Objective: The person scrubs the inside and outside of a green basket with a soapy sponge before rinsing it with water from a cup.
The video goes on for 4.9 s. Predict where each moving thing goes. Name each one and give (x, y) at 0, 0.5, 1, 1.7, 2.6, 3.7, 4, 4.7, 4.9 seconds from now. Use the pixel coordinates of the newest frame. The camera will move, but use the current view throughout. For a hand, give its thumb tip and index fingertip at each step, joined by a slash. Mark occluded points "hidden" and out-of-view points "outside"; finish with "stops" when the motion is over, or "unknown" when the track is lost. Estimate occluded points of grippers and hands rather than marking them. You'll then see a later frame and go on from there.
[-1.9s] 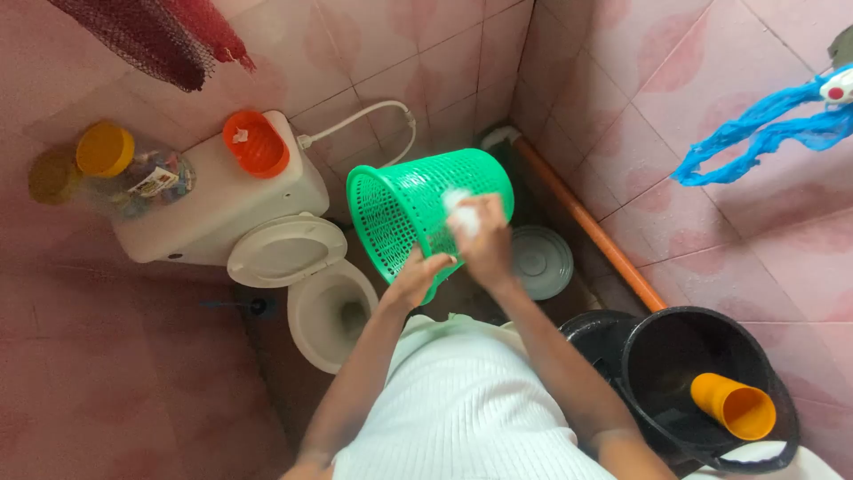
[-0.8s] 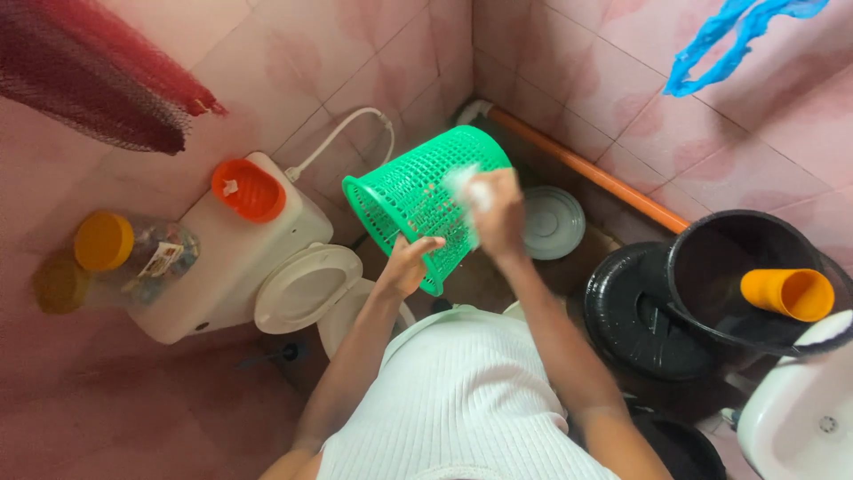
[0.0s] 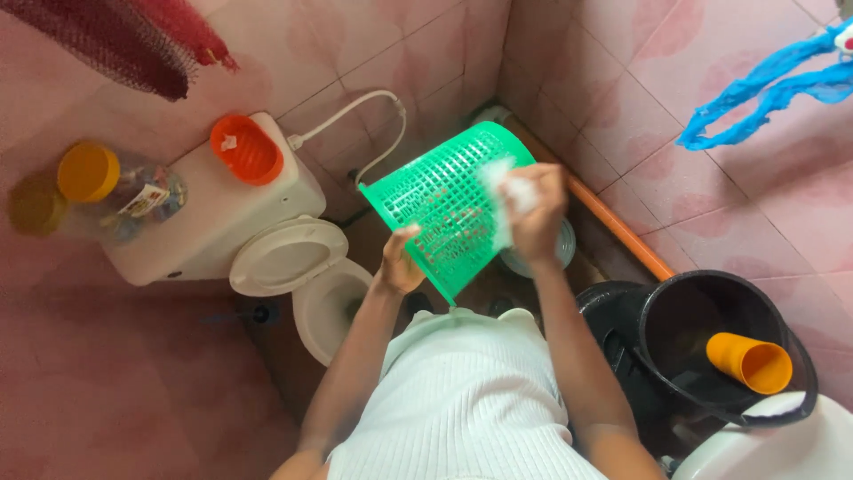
green plastic basket: (448, 207) (440, 209) (437, 213) (437, 207) (460, 213) (474, 251) (469, 241) (498, 231) (479, 194)
white soapy mesh sponge: (512, 193) (458, 227) (481, 193) (491, 201) (462, 238) (492, 175) (485, 172) (499, 129) (460, 189)
left hand: (412, 227)/(440, 215) (420, 219)/(447, 209) (463, 266)/(465, 254) (463, 287)/(473, 250) (445, 244)/(438, 186) (476, 243)/(475, 213) (469, 234)/(470, 215) (471, 223)/(467, 212) (457, 215)/(455, 202)
right hand: (500, 184)/(516, 178) (451, 235)/(453, 220) (476, 198)/(481, 188) (485, 206)/(494, 191) (457, 245)/(464, 231) (490, 170)/(500, 162) (482, 171)/(497, 163) (493, 126)/(510, 114) (454, 201)/(470, 186)

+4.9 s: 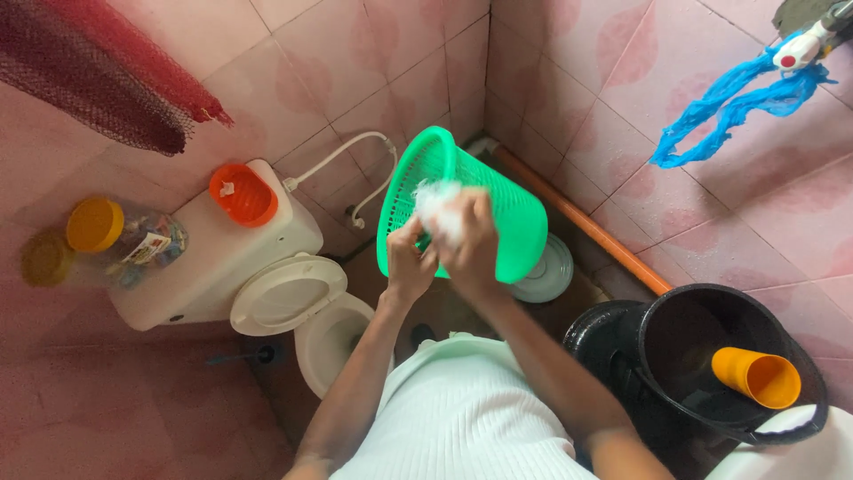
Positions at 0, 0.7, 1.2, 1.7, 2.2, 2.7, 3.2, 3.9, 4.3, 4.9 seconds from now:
green plastic basket: (461, 213) (459, 216) (447, 219) (467, 232) (466, 236) (488, 260) (482, 247) (463, 233) (504, 275) (476, 239)
white soapy mesh sponge: (439, 209) (495, 198) (472, 161) (446, 244) (450, 192) (463, 173) (418, 253) (434, 234) (459, 178) (432, 237)
left hand: (442, 234)/(439, 222) (452, 256)/(421, 196) (462, 280)/(459, 217) (456, 269)/(440, 209) (449, 285)/(445, 221) (459, 269)/(457, 227) (437, 264)/(426, 215) (445, 261)/(432, 212) (459, 262)/(455, 225) (442, 263)/(435, 212)
right hand: (434, 221)/(448, 205) (492, 214)/(493, 196) (462, 165)/(466, 151) (435, 257)/(437, 242) (443, 198)/(444, 191) (449, 173)/(464, 158) (407, 259)/(420, 243) (421, 236)/(435, 223) (446, 176)/(463, 165) (419, 245)/(430, 232)

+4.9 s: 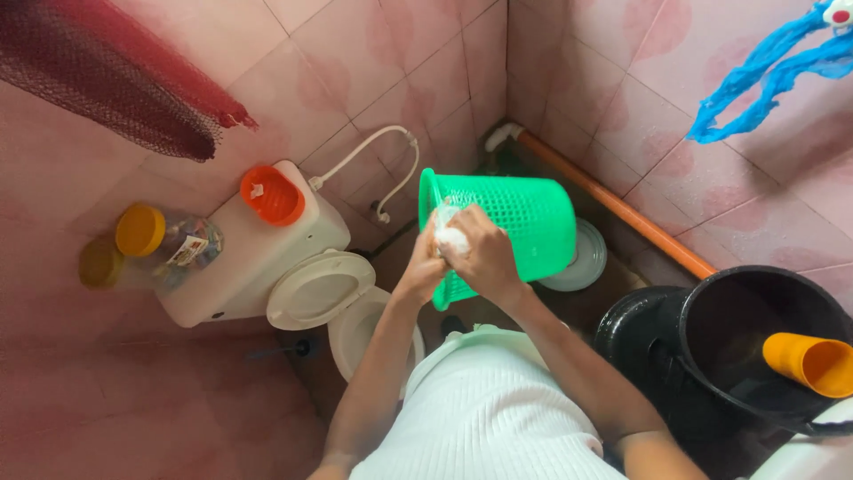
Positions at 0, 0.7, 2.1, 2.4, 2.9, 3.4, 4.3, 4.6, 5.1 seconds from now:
green plastic basket: (496, 233) (484, 237) (491, 231) (472, 217) (464, 234) (469, 206) (456, 190) (453, 183) (454, 198)
white soapy mesh sponge: (450, 233) (454, 217) (484, 199) (464, 237) (548, 209) (519, 146) (538, 127) (456, 231) (480, 195)
left hand: (462, 258)/(453, 208) (475, 263)/(459, 218) (446, 243)/(444, 219) (440, 233)/(440, 216) (462, 273)/(470, 238) (467, 257)/(468, 209) (453, 246)/(462, 217) (451, 257)/(459, 235) (466, 264)/(466, 236)
right hand: (439, 242)/(448, 228) (446, 224)/(453, 210) (481, 192)/(492, 189) (462, 243)/(468, 230) (535, 204)/(555, 199) (523, 143)/(527, 135) (534, 125)/(545, 116) (457, 243)/(463, 220) (473, 213)/(475, 198)

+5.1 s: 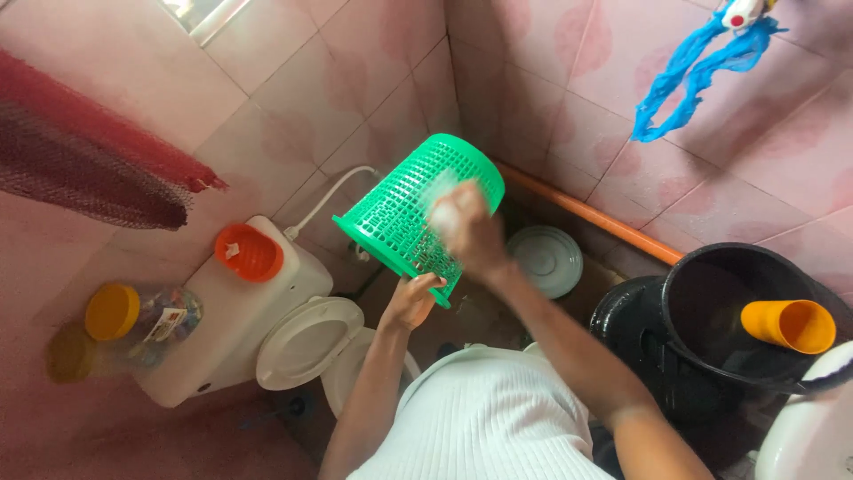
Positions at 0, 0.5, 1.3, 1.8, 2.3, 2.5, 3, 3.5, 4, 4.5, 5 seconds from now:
green plastic basket: (424, 213) (439, 214) (414, 210) (434, 205) (421, 190) (419, 201) (402, 203) (443, 213) (487, 249) (493, 260) (464, 217)
white soapy mesh sponge: (445, 207) (510, 146) (460, 159) (466, 213) (429, 243) (447, 216) (431, 255) (527, 202) (529, 199) (531, 196) (436, 223)
left hand: (444, 276)/(441, 248) (457, 277)/(458, 252) (450, 282)/(446, 264) (418, 260)/(430, 234) (435, 270)/(439, 253) (439, 280)/(438, 260) (414, 270)/(422, 267) (388, 265)/(427, 255) (413, 298)/(418, 268) (430, 280)/(434, 263) (443, 237)/(429, 191)
right hand: (441, 224)/(441, 210) (498, 146)/(509, 138) (453, 161)/(459, 162) (459, 213)/(470, 201) (430, 251)/(439, 242) (442, 221)/(453, 213) (430, 264)/(435, 259) (524, 188)/(521, 189) (555, 206)/(537, 197) (517, 198)/(520, 200) (430, 228)/(431, 218)

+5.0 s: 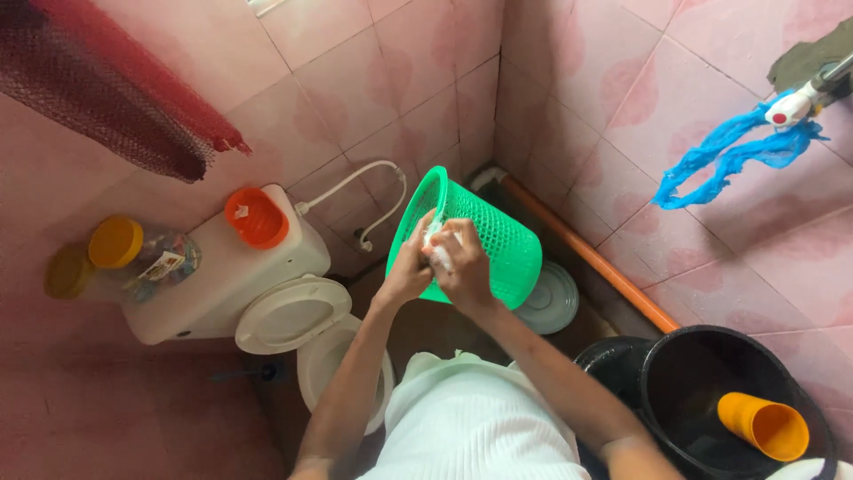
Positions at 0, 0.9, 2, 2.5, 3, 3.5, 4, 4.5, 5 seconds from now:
green plastic basket: (467, 244) (466, 239) (449, 221) (501, 216) (535, 231) (553, 250) (530, 249) (518, 245) (530, 255)
white soapy mesh sponge: (437, 247) (488, 199) (506, 249) (578, 272) (612, 271) (537, 250) (507, 217) (515, 210) (503, 229)
left hand: (441, 259)/(438, 211) (442, 246)/(442, 206) (480, 303)/(488, 247) (452, 269)/(461, 251) (497, 286)/(502, 275) (502, 294)/(503, 278) (479, 291)/(481, 273) (462, 279)/(467, 265) (465, 279)/(469, 264)
right hand: (430, 249)/(434, 240) (487, 183)/(498, 181) (504, 239)/(518, 233) (571, 262)/(584, 254) (625, 262)/(645, 255) (541, 245)/(535, 239) (496, 225)/(515, 205) (494, 218)/(514, 192) (481, 226)/(523, 226)

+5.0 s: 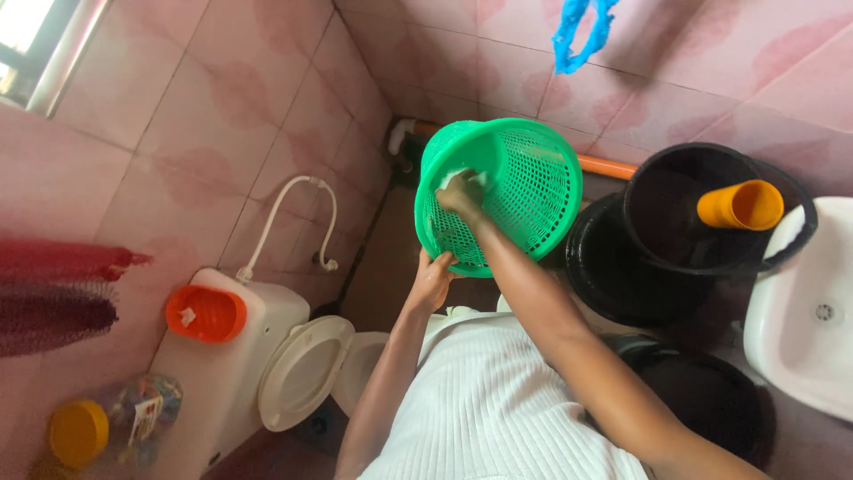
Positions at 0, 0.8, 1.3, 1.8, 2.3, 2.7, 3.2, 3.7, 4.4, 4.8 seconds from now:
green plastic basket: (497, 196) (511, 200) (516, 196) (537, 197) (533, 193) (531, 195) (525, 194) (528, 196) (523, 196) (500, 196)
white soapy mesh sponge: (461, 183) (485, 234) (510, 239) (528, 239) (528, 235) (525, 236) (518, 235) (520, 237) (517, 238) (492, 236)
orange plastic cup: (741, 205) (741, 205) (741, 205) (751, 213) (680, 211) (687, 222) (672, 188) (685, 223) (674, 209) (688, 206)
left hand: (452, 254)/(448, 238) (475, 242)/(485, 234) (498, 241)/(508, 232) (515, 239)/(528, 234) (515, 239)/(526, 232) (511, 240)/(522, 233) (507, 239)/(516, 233) (510, 241)/(518, 234) (505, 242)/(514, 235) (482, 241)/(491, 233)
right hand: (439, 192)/(477, 168) (489, 247)/(504, 205) (653, 209)/(670, 199) (687, 221)/(712, 209) (651, 216)/(652, 212) (639, 224)/(637, 223) (659, 199)/(652, 202) (642, 225)/(642, 224) (655, 224)/(654, 218) (669, 222)/(671, 217)

